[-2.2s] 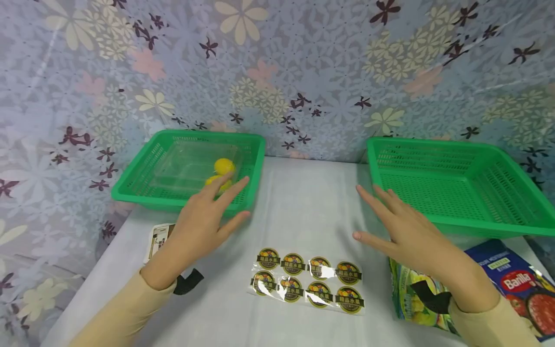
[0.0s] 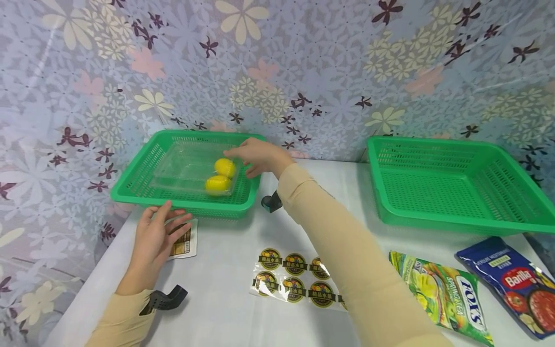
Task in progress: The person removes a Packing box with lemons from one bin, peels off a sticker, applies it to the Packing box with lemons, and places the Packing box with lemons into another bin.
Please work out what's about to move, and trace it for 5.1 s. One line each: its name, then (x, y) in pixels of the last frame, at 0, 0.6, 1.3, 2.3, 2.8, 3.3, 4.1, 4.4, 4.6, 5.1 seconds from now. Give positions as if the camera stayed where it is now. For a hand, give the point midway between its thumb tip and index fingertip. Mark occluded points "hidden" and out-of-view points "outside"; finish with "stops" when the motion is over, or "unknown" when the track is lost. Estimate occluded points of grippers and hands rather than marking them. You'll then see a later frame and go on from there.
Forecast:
clear plastic box with two lemons: (196, 168) (196, 168) (193, 167) (185, 162) (180, 159) (190, 154) (246, 153) (263, 156) (275, 158) (288, 169)
right hand: (240, 151) (239, 149) (235, 155) (233, 152) (234, 148) (239, 141) (298, 142) (315, 145) (325, 148) (339, 163)

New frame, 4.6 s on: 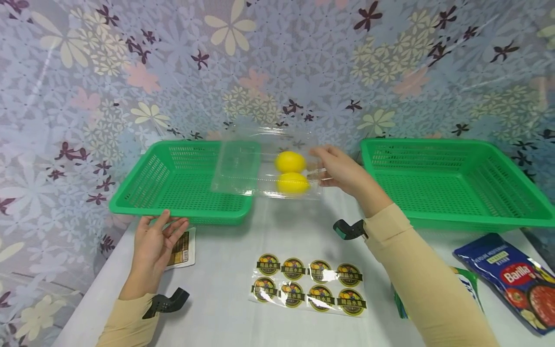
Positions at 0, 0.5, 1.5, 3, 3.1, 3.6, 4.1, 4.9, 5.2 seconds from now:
clear plastic box with two lemons: (267, 163) (280, 173) (295, 183) (304, 195) (305, 195) (303, 195) (305, 194) (311, 193) (311, 194)
right hand: (317, 151) (331, 166) (344, 176) (351, 182) (351, 182) (346, 187) (350, 186) (356, 181) (355, 181)

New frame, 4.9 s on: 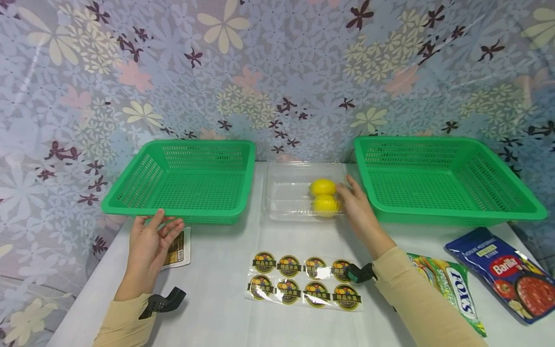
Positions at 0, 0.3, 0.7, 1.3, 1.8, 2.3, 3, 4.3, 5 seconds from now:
left hand: (170, 208) (170, 209) (171, 210) (212, 226) (246, 249) (255, 257) (259, 263) stops
right hand: (350, 178) (349, 178) (348, 176) (330, 181) (294, 247) (286, 271) (282, 271) (284, 264) (282, 263)

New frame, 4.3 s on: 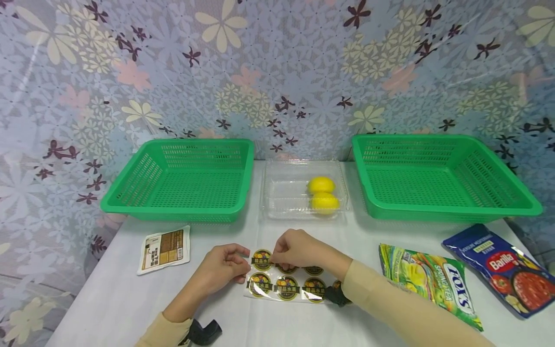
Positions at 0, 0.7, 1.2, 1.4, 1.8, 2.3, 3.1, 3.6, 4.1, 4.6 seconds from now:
round black and gold sticker: (262, 259) (262, 260) (261, 259) (262, 259) (262, 259) (262, 259) (262, 259) (261, 259) (275, 243) (289, 221)
left hand: (257, 260) (258, 261) (258, 261) (258, 261) (257, 261) (258, 261) (258, 263) (257, 263) (258, 247) (286, 223)
right hand: (282, 261) (281, 260) (281, 260) (281, 260) (281, 260) (281, 260) (282, 260) (282, 259) (295, 245) (308, 225)

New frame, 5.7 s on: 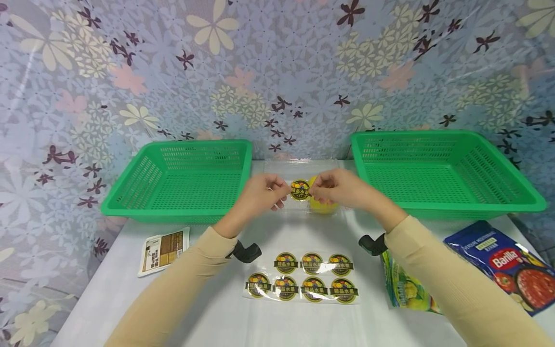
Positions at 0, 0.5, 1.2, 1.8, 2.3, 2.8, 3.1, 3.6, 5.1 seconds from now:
round black and gold sticker: (300, 190) (300, 178) stops
left hand: (297, 191) (298, 179) (300, 179) (301, 180) (299, 180) (298, 183) (299, 180) (301, 182) (271, 225)
right hand: (318, 195) (318, 182) (321, 178) (321, 179) (320, 180) (320, 181) (320, 180) (318, 180) (384, 186)

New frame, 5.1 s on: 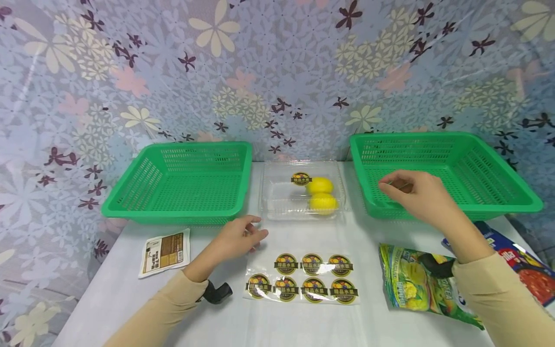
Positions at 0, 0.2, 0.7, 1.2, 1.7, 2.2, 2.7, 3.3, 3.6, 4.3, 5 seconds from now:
clear plastic box with two lemons: (303, 191) (303, 191) (303, 191) (303, 191) (304, 191) (305, 190) (307, 190) (312, 181) (316, 170) (348, 143) (399, 142)
round black and gold sticker: (301, 178) (301, 178) (301, 178) (301, 178) (302, 179) (304, 178) (305, 178) (309, 169) (312, 158) (344, 130) (395, 128)
left hand: (272, 226) (269, 218) (269, 204) (272, 199) (274, 199) (274, 197) (275, 196) (279, 190) (279, 180) (306, 147) (356, 140)
right hand: (383, 186) (402, 192) (427, 202) (440, 211) (449, 211) stops

